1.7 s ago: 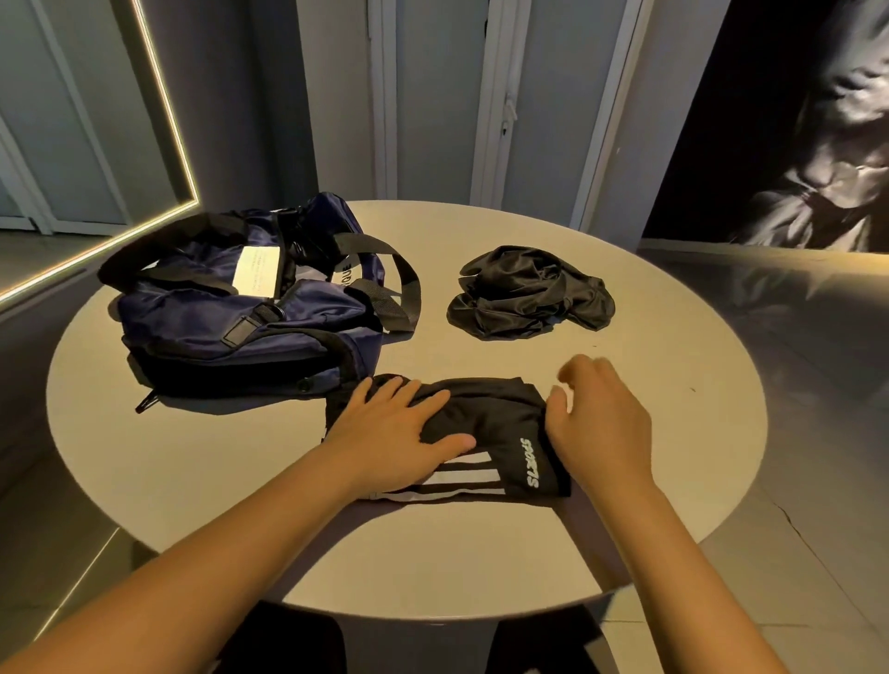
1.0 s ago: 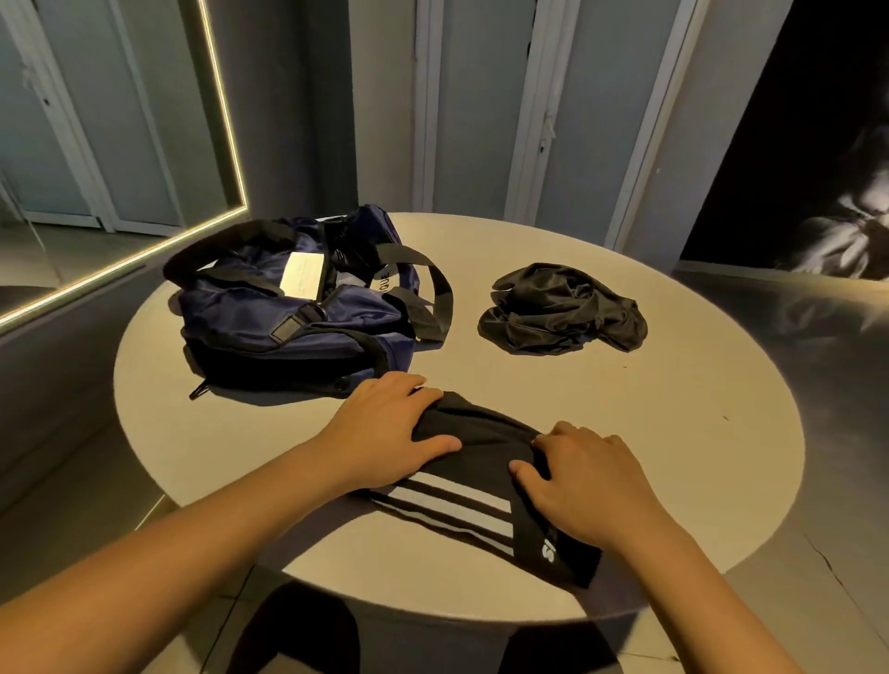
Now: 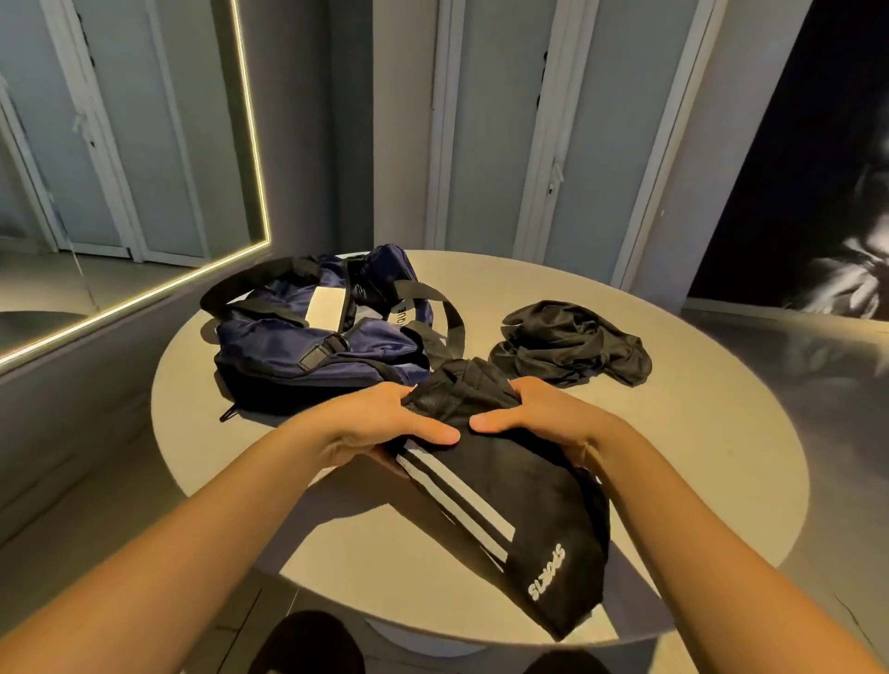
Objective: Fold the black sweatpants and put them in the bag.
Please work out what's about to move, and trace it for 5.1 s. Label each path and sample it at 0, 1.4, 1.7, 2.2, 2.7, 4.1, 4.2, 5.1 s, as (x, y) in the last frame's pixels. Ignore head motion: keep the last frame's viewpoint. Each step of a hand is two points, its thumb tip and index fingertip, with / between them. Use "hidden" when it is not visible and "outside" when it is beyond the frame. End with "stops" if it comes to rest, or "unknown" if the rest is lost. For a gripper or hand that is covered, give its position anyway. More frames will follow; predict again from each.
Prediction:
black sweatpants with white stripes: (503, 479) (520, 390) (503, 452) (493, 444) (475, 443) (498, 452) (494, 454) (466, 394)
left hand: (454, 441)/(449, 427) (497, 354)/(501, 336) (479, 422)/(485, 407) (464, 394)/(444, 399) (464, 402)/(431, 415) (482, 486)/(482, 422) (476, 487)/(477, 419) (393, 349)/(392, 345)
right hand: (468, 419)/(467, 412) (528, 376)/(556, 335) (513, 447)/(563, 394) (506, 424)/(566, 367) (492, 431)/(482, 419) (508, 441)/(534, 447) (499, 440)/(560, 431) (476, 332)/(497, 327)

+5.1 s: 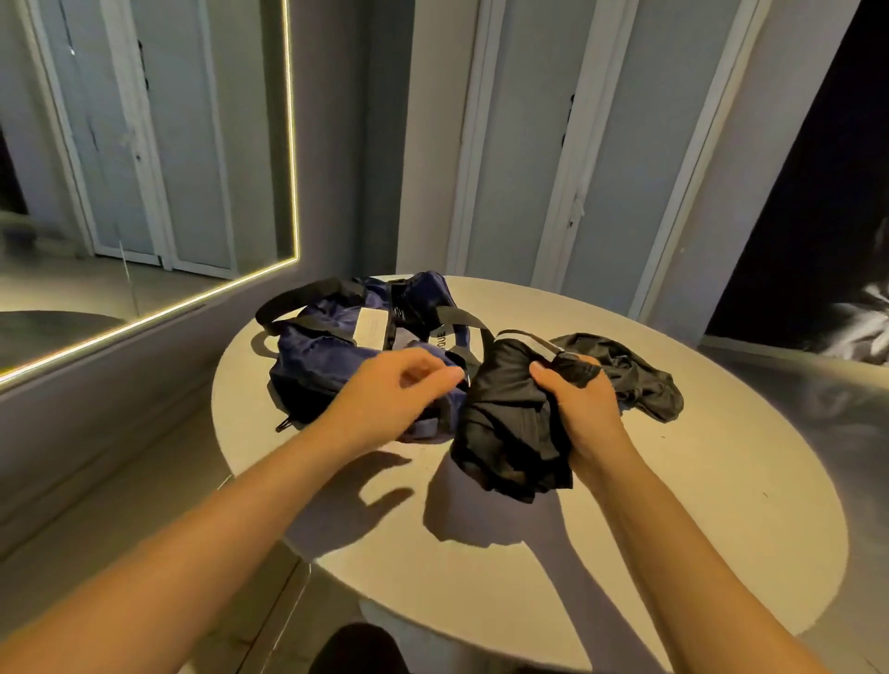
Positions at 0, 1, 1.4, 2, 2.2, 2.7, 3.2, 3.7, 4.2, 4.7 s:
black sweatpants with white stripes: (517, 420) (467, 381) (476, 391) (453, 398) (458, 405) (462, 407) (467, 417) (465, 408) (463, 368) (460, 374)
navy blue duffel bag: (364, 354) (387, 416) (398, 433) (403, 433) (402, 437) (403, 438) (401, 439) (411, 433) (415, 426) (410, 418)
left hand: (460, 374)/(454, 370) (420, 453)/(383, 391) (447, 504)/(396, 403) (441, 386)/(444, 354) (447, 399)/(452, 360) (453, 424)/(445, 388) (442, 432)/(476, 393) (487, 368)/(480, 408) (487, 390)/(475, 421) (482, 419)/(462, 435)
right hand: (530, 362)/(547, 358) (485, 357)/(491, 335) (490, 356)/(505, 339) (451, 373)/(466, 362) (446, 382)/(460, 377) (514, 414)/(535, 449) (509, 429)/(518, 455) (535, 418)/(545, 447) (540, 408)/(532, 427) (507, 349)/(509, 362)

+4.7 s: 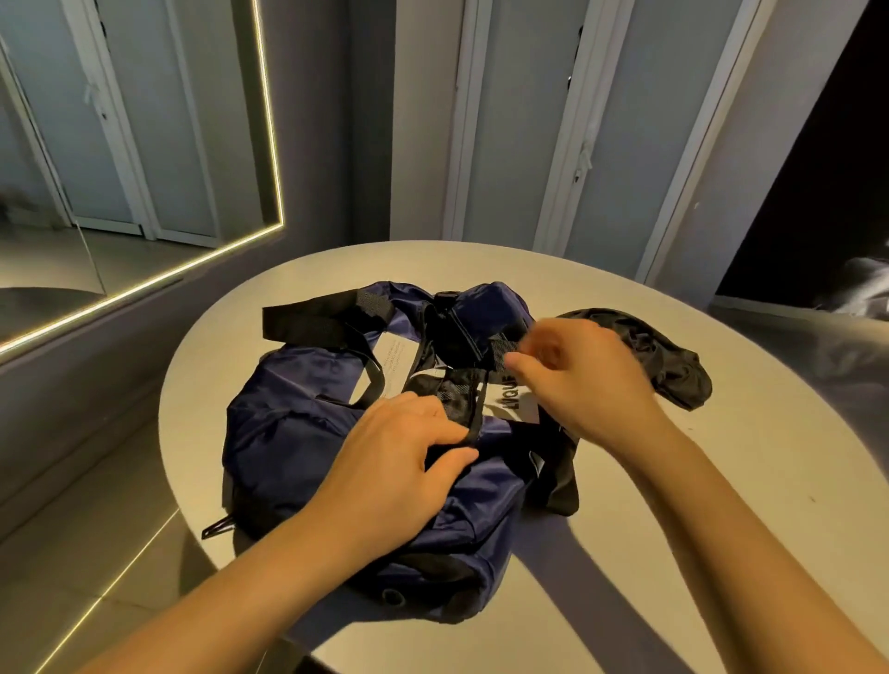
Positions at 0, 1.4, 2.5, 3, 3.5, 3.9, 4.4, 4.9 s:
black sweatpants with white stripes: (447, 395) (412, 434) (422, 428) (436, 402) (411, 414) (425, 413) (449, 394) (449, 394)
navy blue duffel bag: (389, 438) (385, 465) (388, 460) (391, 431) (394, 431) (398, 433) (395, 431) (387, 410)
left hand: (479, 444)/(453, 466) (398, 460)/(391, 476) (476, 502)/(452, 423) (465, 458)/(420, 438) (472, 527)/(416, 452) (485, 522)/(420, 409) (488, 491)/(463, 415) (456, 437)/(425, 394)
right hand: (511, 348)/(513, 363) (429, 424)/(426, 424) (556, 378)/(571, 400) (471, 399)/(457, 386) (428, 397)/(424, 399) (444, 405)/(428, 421) (495, 389)/(502, 404) (483, 393)/(482, 369)

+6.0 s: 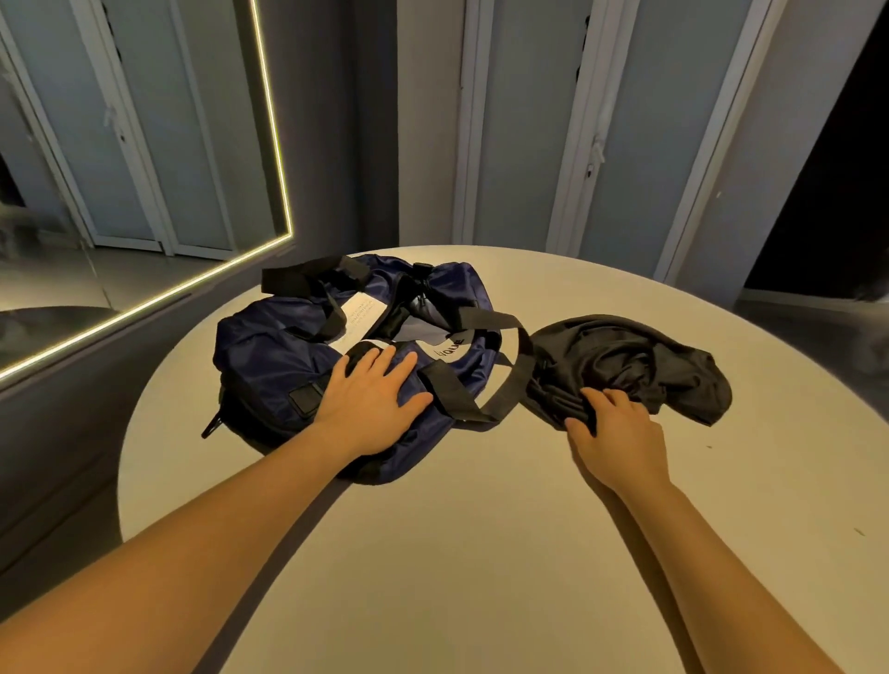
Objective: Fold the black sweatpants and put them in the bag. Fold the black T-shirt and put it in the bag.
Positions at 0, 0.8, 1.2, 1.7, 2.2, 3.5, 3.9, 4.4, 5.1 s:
navy blue duffel bag: (354, 364) (341, 341) stops
black T-shirt: (622, 370) (617, 431) (560, 461) (553, 455) (561, 479) (594, 505) (592, 504) (592, 513) (616, 526)
left hand: (427, 389)/(412, 345) (543, 450)/(534, 432) (470, 385)/(474, 399) (428, 389)/(446, 384) (435, 408)/(441, 421) (432, 395)/(443, 393) (513, 442)/(483, 427) (507, 468)/(523, 449) (479, 404)/(471, 406)
right hand: (570, 417)/(588, 388) (586, 440)/(583, 452) (579, 455)/(581, 426) (731, 434)/(711, 443) (599, 429)/(605, 399) (844, 453)/(824, 452) (746, 452)/(748, 450) (642, 462)/(657, 433) (717, 424)/(709, 413)

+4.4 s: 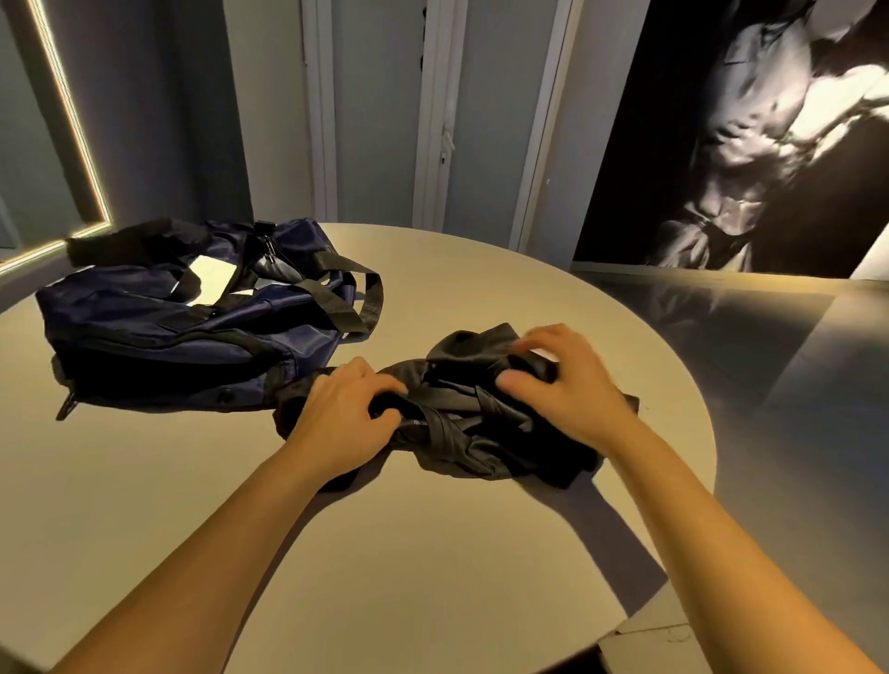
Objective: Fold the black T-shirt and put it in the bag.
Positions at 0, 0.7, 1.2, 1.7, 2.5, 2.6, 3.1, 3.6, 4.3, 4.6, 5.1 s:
black T-shirt: (469, 414) (485, 414) (480, 443) (484, 440) (475, 451) (470, 437) (460, 421) (481, 433) (445, 461) (470, 472) (501, 474)
left hand: (397, 403)/(409, 385) (365, 344)/(358, 348) (307, 478)/(296, 453) (303, 370)/(301, 398) (281, 393)/(287, 434) (288, 378)/(295, 418) (272, 290)/(266, 287) (374, 319)/(379, 333) (298, 342)/(311, 358) (401, 403)/(386, 389) (424, 461)/(435, 454)
right hand: (502, 370)/(511, 348) (549, 331)/(544, 325) (479, 381)/(477, 383) (536, 347)/(533, 363) (441, 331)/(440, 356) (448, 300)/(444, 328) (464, 240)/(456, 267) (488, 247)/(476, 279) (476, 315)/(476, 358) (463, 328)/(457, 369) (471, 328)/(450, 356)

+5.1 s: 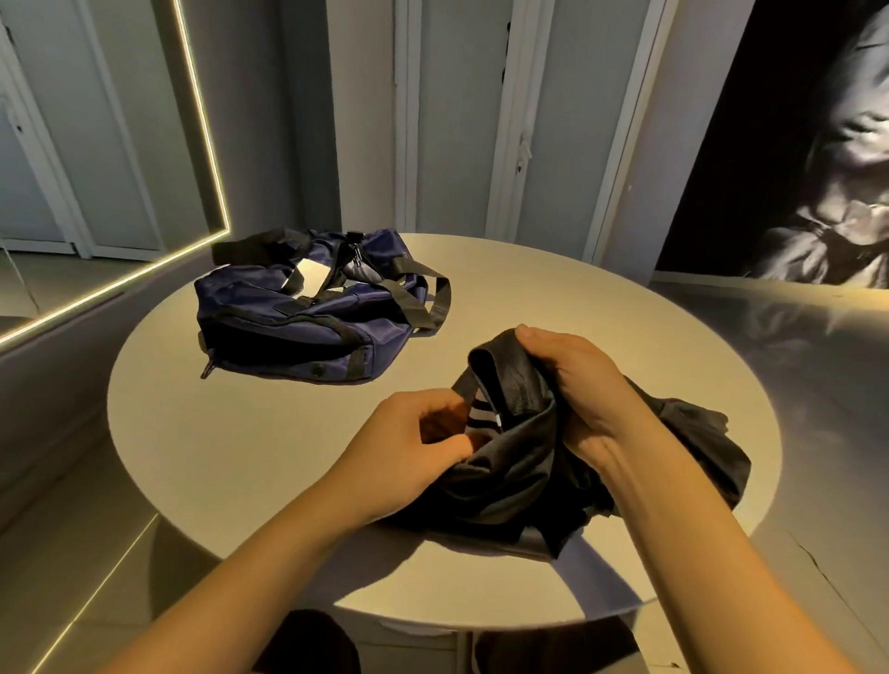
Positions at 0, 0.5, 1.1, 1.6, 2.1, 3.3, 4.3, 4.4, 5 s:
black T-shirt: (535, 456) (496, 453) (484, 441) (509, 442) (504, 421) (475, 390) (537, 455) (539, 449) (517, 278)
left hand: (469, 438)/(479, 432) (405, 320)/(421, 352) (394, 338)/(430, 343) (436, 377)/(440, 360) (371, 267)/(395, 290) (427, 154)/(420, 166) (430, 362)/(431, 352) (429, 348)/(432, 341) (346, 216)/(326, 219)
right hand: (517, 328)/(497, 351) (510, 370)/(486, 367) (555, 323)/(512, 339) (552, 307)/(521, 352) (549, 261)/(535, 300) (519, 215)/(546, 248) (466, 384)/(440, 344) (476, 382)/(462, 374) (698, 29)/outside

